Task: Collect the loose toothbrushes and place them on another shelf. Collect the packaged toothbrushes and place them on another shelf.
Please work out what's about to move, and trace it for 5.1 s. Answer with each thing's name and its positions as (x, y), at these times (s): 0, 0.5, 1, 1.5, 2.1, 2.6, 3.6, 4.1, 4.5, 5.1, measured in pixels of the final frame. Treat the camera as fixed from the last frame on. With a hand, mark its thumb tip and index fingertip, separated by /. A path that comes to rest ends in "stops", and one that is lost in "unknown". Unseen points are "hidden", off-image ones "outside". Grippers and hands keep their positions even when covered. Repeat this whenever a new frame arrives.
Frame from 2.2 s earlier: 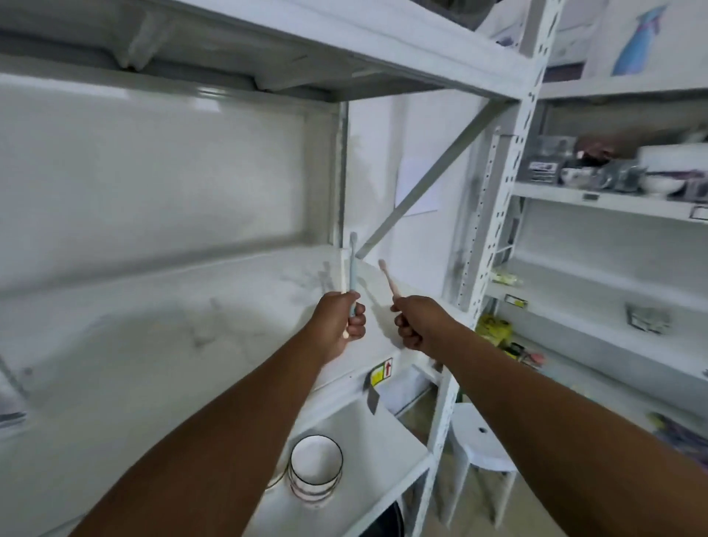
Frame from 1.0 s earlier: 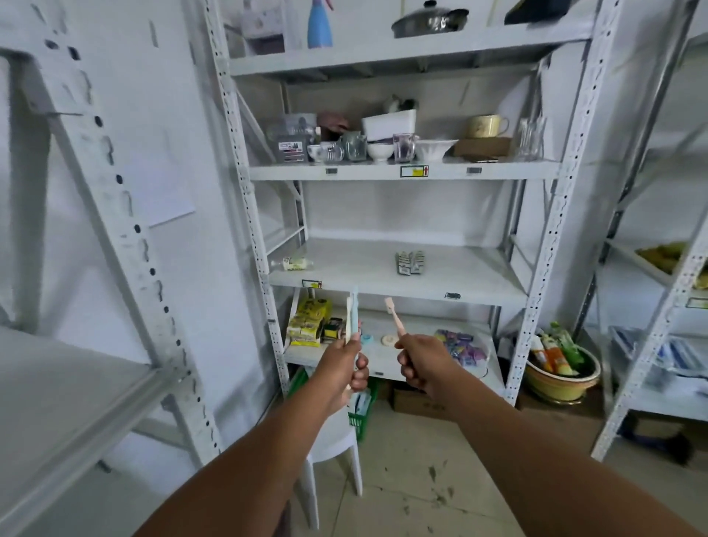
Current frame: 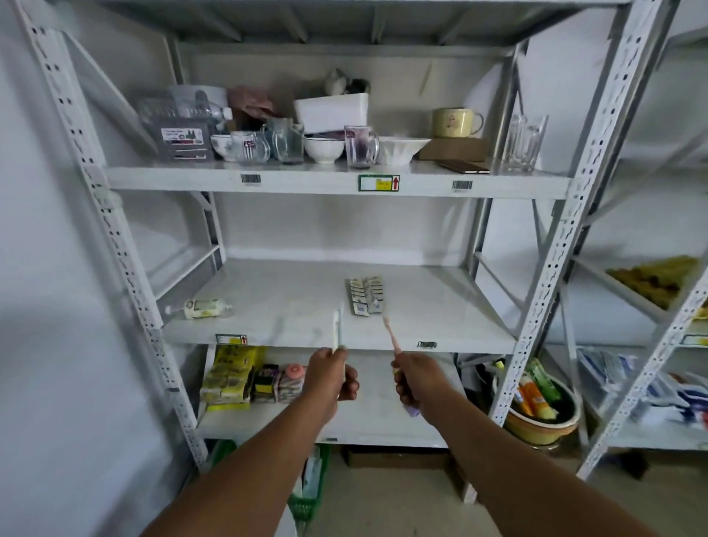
white and blue toothbrushes: (336, 348) (355, 297) (333, 280) (314, 282) (315, 287) (318, 286) (318, 290) hidden hidden hidden
pink toothbrush: (398, 353) (402, 296) (372, 285) (331, 283) (327, 284) (328, 286) (325, 290) hidden hidden hidden
left hand: (344, 349)/(348, 355) (359, 299)/(358, 306) (334, 292)/(335, 295) (318, 289)/(318, 298) (319, 294)/(318, 299) (321, 294)/(316, 296) (288, 277)/(284, 273) (223, 309)/(213, 302) (144, 375)/(115, 382) outside
right hand: (399, 355)/(393, 367) (400, 300)/(397, 312) (370, 300)/(368, 303) (329, 292)/(329, 296) (323, 296)/(324, 300) (326, 298)/(331, 301) (310, 265)/(320, 263) (257, 275)/(257, 272) (183, 318)/(168, 319) outside

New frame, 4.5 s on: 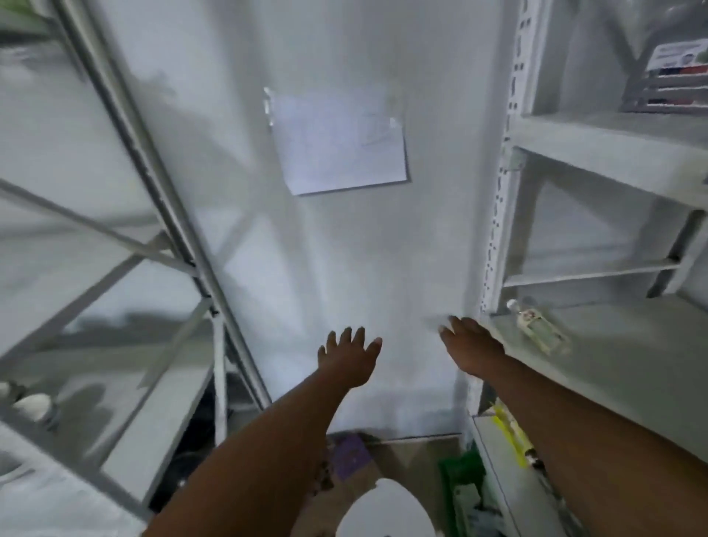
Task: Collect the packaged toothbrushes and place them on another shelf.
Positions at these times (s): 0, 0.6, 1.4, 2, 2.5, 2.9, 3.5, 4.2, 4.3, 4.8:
left hand: (369, 350)/(364, 333) (100, 469)/(84, 470) outside outside outside outside outside outside outside outside
right hand: (451, 331)/(450, 318) (151, 406)/(154, 388) outside outside outside outside outside outside outside outside

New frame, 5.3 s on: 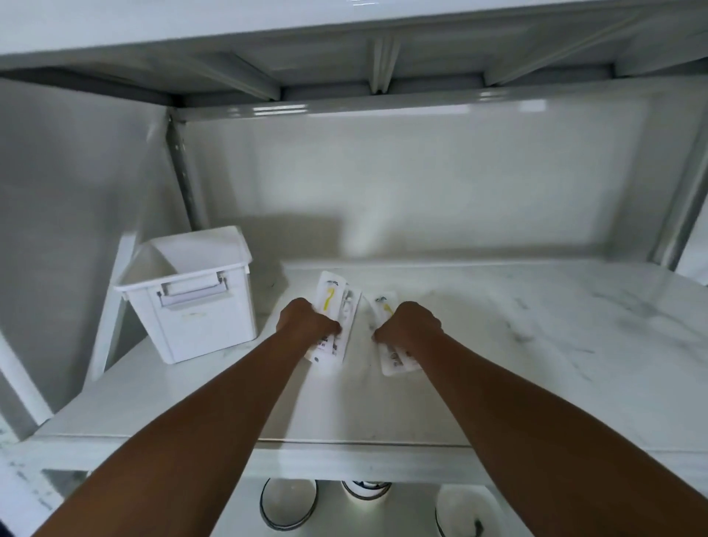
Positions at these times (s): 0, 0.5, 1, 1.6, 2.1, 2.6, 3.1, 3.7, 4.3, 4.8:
bunch of white packaged toothbrushes: (333, 319) (334, 314) (344, 310) (378, 301) (457, 300) outside outside hidden outside outside
bunch of white packaged toothbrushes: (392, 334) (400, 327) (412, 311) (429, 312) (526, 319) outside hidden hidden hidden hidden
left hand: (346, 333)/(323, 326) (347, 327)/(339, 322) (359, 318)/(362, 304) (395, 302)/(399, 295) (474, 299)/(482, 296) outside outside unknown
right hand: (372, 336)/(391, 330) (388, 328)/(400, 326) (384, 314)/(402, 321) (415, 301)/(412, 308) (516, 302)/(512, 321) outside unknown

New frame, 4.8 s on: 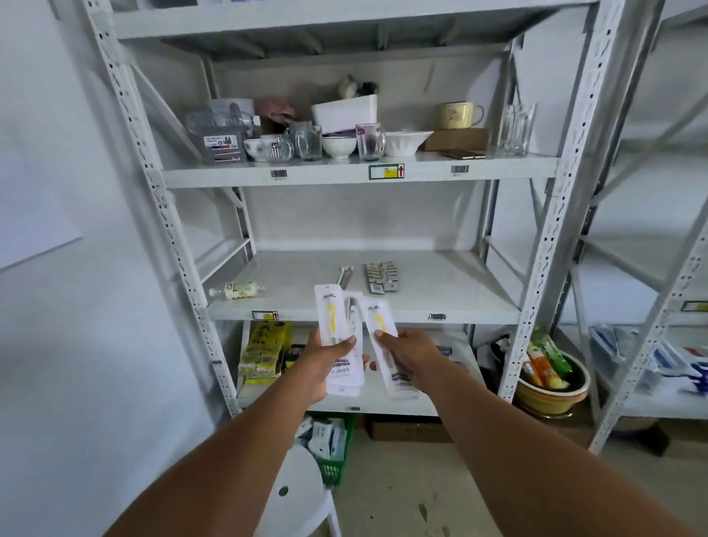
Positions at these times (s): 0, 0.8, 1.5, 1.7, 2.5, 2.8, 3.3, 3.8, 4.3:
bunch of white packaged toothbrushes: (341, 338) (334, 271) (393, 261) (408, 265) (426, 280) stops
bunch of white packaged toothbrushes: (388, 347) (365, 282) (418, 269) (436, 270) (448, 283) stops
left hand: (359, 343)/(350, 329) (346, 275)/(342, 268) (402, 265)/(396, 258) (417, 268)/(409, 263) (435, 281)/(417, 278) (433, 282)/(415, 278) (432, 282)/(414, 280) (430, 282)/(412, 281) (426, 278)/(410, 279)
right hand: (378, 333)/(385, 345) (356, 271)/(362, 286) (410, 260)/(417, 269) (427, 260)/(435, 271) (443, 277)/(451, 285) (441, 278)/(452, 283) (446, 279)/(458, 281) (443, 279)/(456, 280) (439, 276)/(453, 276)

